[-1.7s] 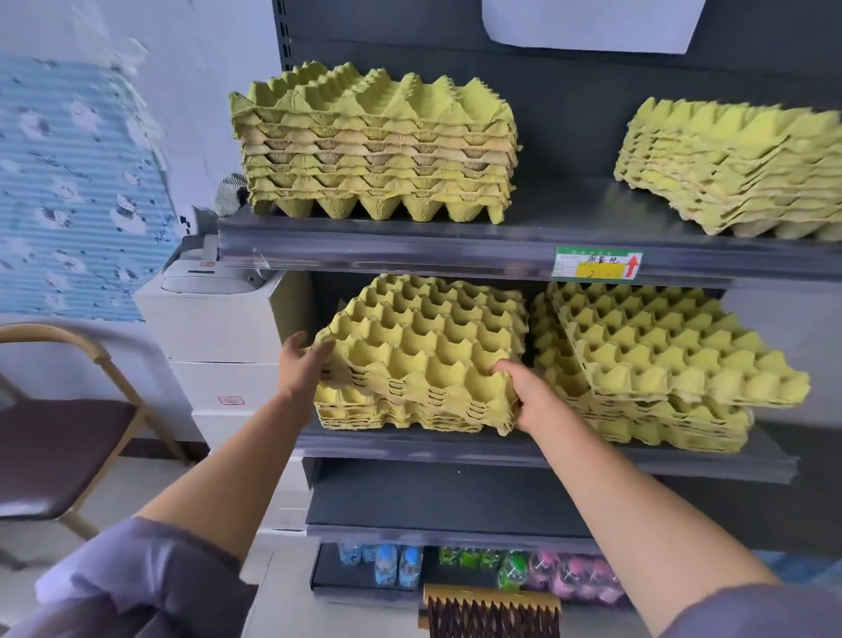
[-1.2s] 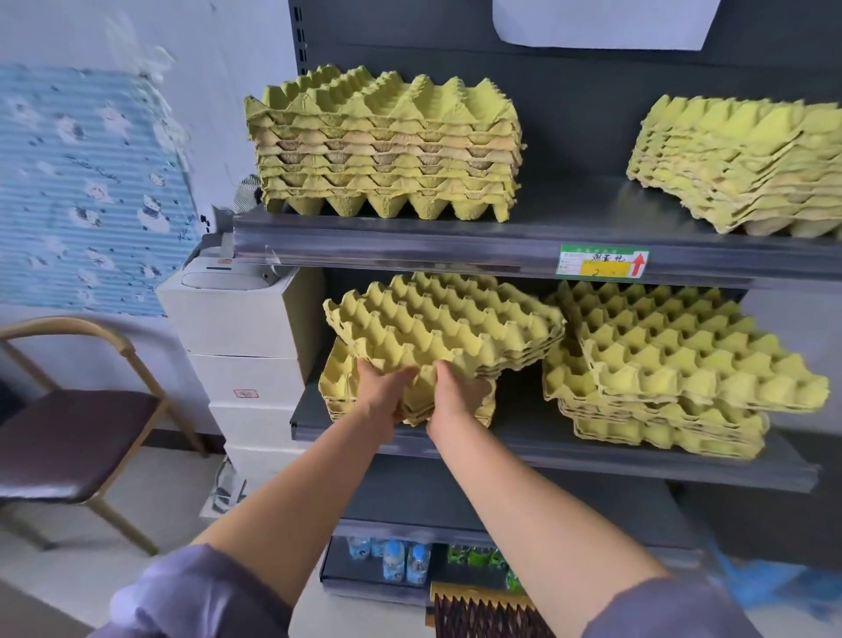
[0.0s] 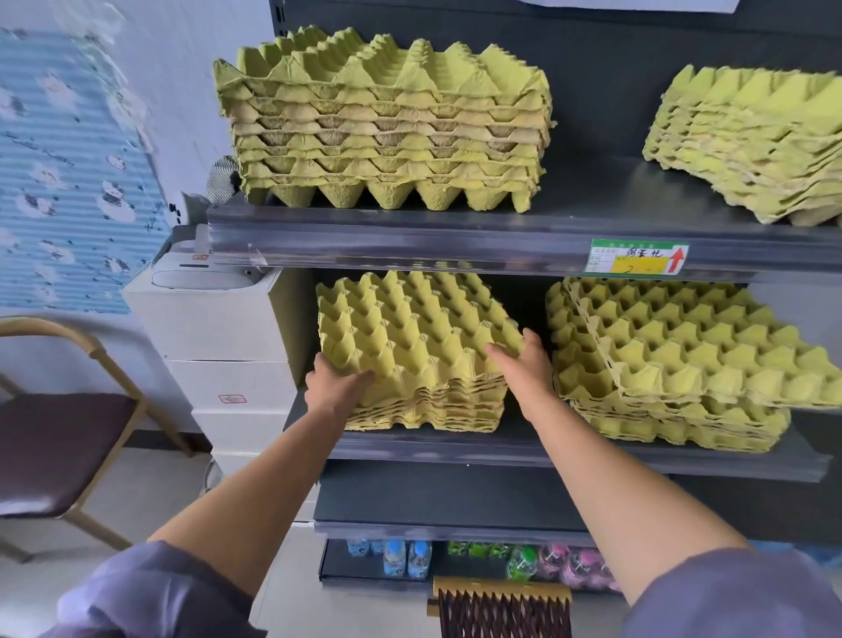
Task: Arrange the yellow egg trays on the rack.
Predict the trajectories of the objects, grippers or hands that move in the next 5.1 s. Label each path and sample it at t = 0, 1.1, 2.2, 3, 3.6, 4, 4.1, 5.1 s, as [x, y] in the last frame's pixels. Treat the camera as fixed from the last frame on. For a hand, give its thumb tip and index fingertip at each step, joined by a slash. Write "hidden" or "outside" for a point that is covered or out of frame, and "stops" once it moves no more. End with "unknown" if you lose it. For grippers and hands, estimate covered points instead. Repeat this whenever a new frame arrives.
yellow egg tray: [704, 342] [704, 342] [704, 342] [695, 336] [659, 343] [651, 345] [651, 341] [640, 344]
left hand: [376, 372]/[341, 361] [363, 367]/[342, 340] [393, 353]/[392, 323] [697, 408]/[697, 373] [708, 372]/[687, 329] [644, 347]/[602, 336] [638, 347]/[609, 330] [615, 347]/[594, 325]
right hand: [486, 343]/[522, 329] [465, 363]/[501, 340] [477, 374]/[492, 351] [763, 407]/[744, 380] [789, 357]/[794, 336] [771, 356]/[787, 344] [776, 348]/[790, 338] [770, 352]/[800, 347]

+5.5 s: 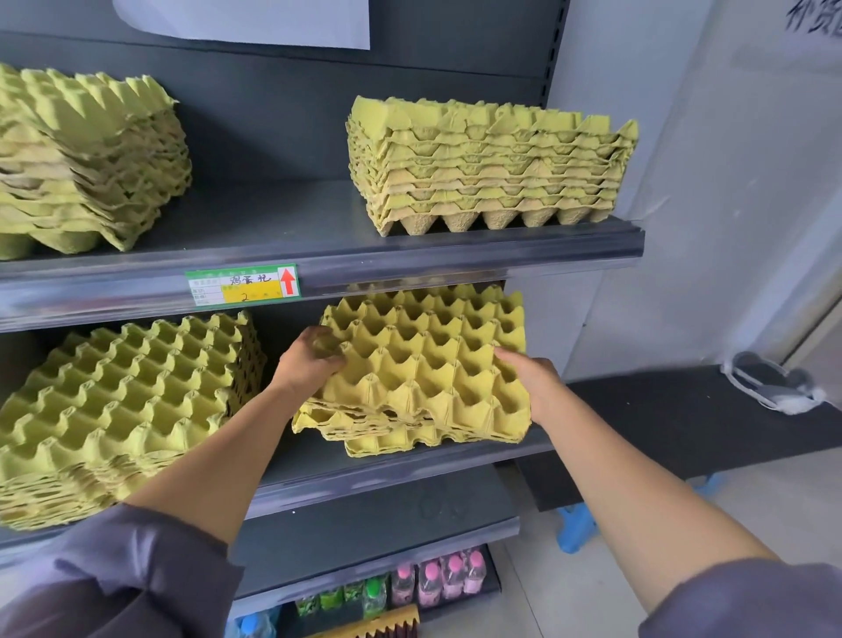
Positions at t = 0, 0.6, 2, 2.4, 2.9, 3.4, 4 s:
yellow egg tray: [424, 362] [458, 331] [409, 343] [394, 349] [395, 346] [394, 349] [394, 339]
thin bunch of yellow egg trays: [368, 421] [368, 421] [368, 421] [368, 421] [368, 421] [395, 409] [397, 393]
left hand: [344, 357]/[332, 331] [449, 392]/[431, 348] [387, 409]/[398, 351] [349, 406]/[368, 371] [355, 419]/[362, 367] [327, 371]/[303, 360] [320, 383]/[314, 358]
right hand: [483, 349]/[497, 363] [477, 373]/[472, 380] [481, 382]/[475, 383] [459, 406]/[440, 400] [452, 412]/[439, 386] [467, 383]/[492, 359] [474, 381]/[466, 367]

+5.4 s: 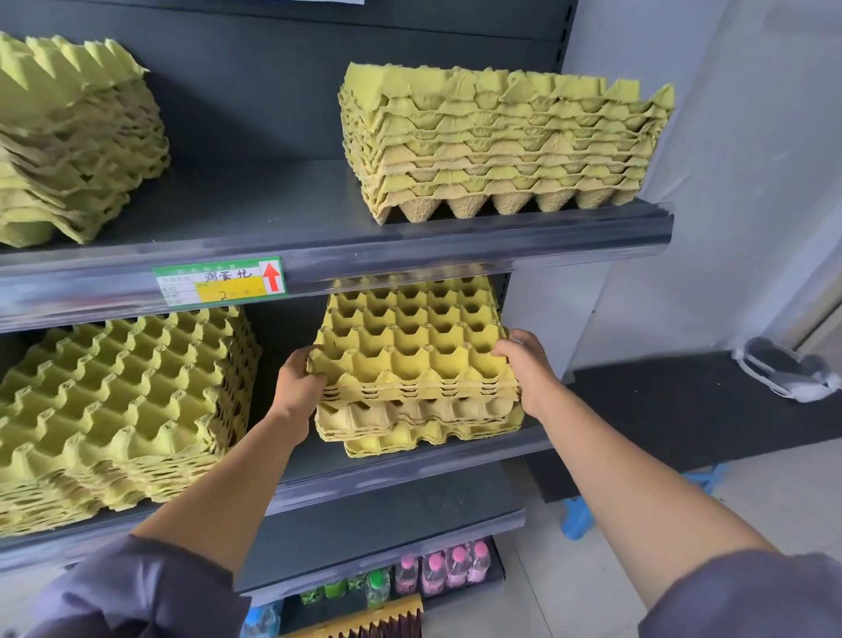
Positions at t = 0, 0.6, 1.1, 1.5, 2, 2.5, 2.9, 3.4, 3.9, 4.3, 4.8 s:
yellow egg tray: [410, 329] [432, 335] [432, 336] [431, 338] [444, 341] [450, 348] [458, 341] [422, 323] [411, 334] [411, 342] [408, 345]
thin bunch of yellow egg trays: [414, 384] [425, 398] [430, 394] [431, 397] [484, 392] [485, 399] [493, 394] [431, 372] [411, 380] [407, 395] [407, 399]
left hand: [327, 378]/[322, 347] [343, 347]/[312, 319] [415, 395]/[406, 385] [419, 401]/[409, 381] [465, 399]/[446, 368] [449, 394]/[378, 382] [425, 412]/[390, 363] [333, 354]/[318, 329] [326, 368]/[323, 345] [329, 379]/[316, 353] [330, 381]/[326, 370]
right hand: [487, 352]/[502, 334] [489, 382]/[517, 341] [449, 393]/[509, 371] [443, 382]/[503, 366] [523, 362]/[519, 319] [524, 330]/[549, 315] [528, 340]/[551, 328] [490, 341]/[522, 338] [481, 359]/[516, 357] [482, 363]/[516, 357] [489, 359]/[504, 365]

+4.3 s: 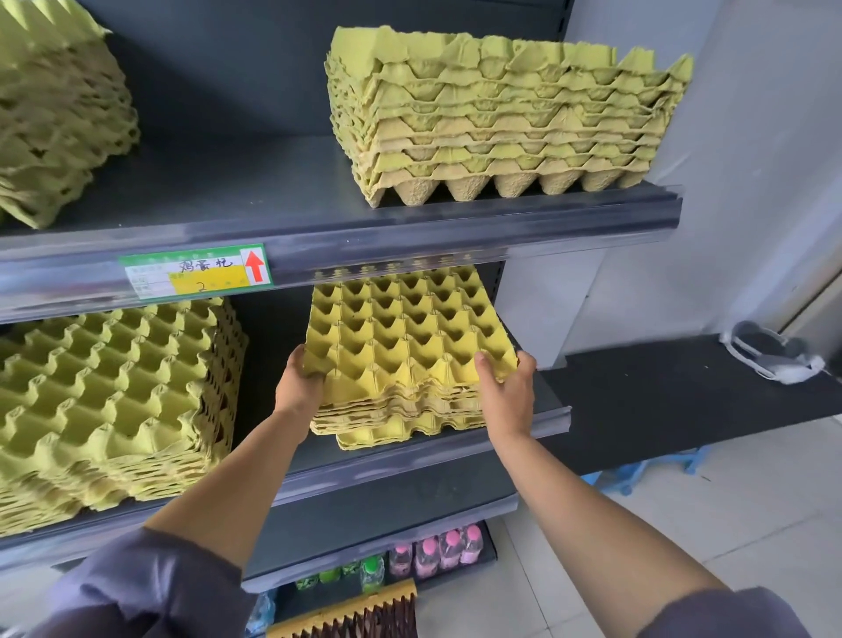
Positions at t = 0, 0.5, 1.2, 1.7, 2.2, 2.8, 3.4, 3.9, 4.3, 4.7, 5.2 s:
yellow egg tray: [405, 332] [402, 335] [419, 323] [416, 341] [420, 338] [427, 332] [431, 331] [443, 338] stops
thin bunch of yellow egg trays: [403, 388] [400, 394] [411, 378] [407, 406] [412, 405] [421, 402] [423, 399] [416, 382] stops
bunch of tan and yellow egg trays: [399, 408] [400, 411] [417, 396] [414, 422] [418, 419] [423, 418] [423, 414] [417, 398] stops
tall stack of yellow egg trays: [500, 114] [500, 114] [500, 114] [500, 114] [500, 114] [500, 114] [500, 114] [500, 114] [499, 114] [471, 113] [436, 114]
left hand: [320, 370]/[306, 343] [321, 372]/[317, 361] [338, 368]/[326, 353] [352, 379]/[335, 374] [360, 373]/[329, 366] [408, 397]/[403, 376] [409, 365]/[408, 347] [433, 284]/[426, 280] [434, 178]/[464, 86] [422, 197]/[486, 46] [389, 190]/[414, 51]
right hand: [480, 353]/[514, 346] [486, 349]/[501, 354] [508, 347]/[503, 346] [509, 361]/[511, 356] [510, 346]/[523, 334] [470, 379]/[473, 359] [469, 351]/[471, 325] [494, 264]/[491, 250] [550, 163]/[597, 65] [540, 178]/[579, 51] [502, 188]/[545, 60]

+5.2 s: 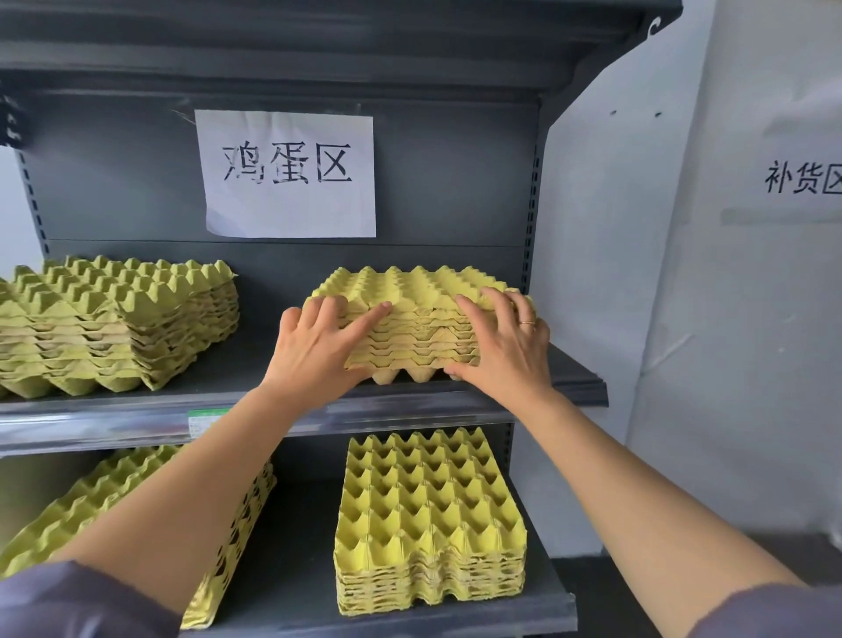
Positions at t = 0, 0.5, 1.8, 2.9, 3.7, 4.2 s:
tall stack of yellow egg trays: [414, 321] [417, 323] [432, 325] stops
tall stack of yellow egg trays: [112, 325] [112, 325] [112, 325] [151, 322] [159, 323] [145, 324]
left hand: [363, 374]/[376, 300] [370, 379]/[371, 304] [105, 458]/[120, 418] outside [4, 368]/[11, 302] outside/[7, 304]
right hand: [445, 374]/[465, 299] [443, 366]/[469, 302] [180, 457]/[190, 409] [114, 376]/[133, 315] [103, 364]/[85, 305] [79, 368]/[89, 310]

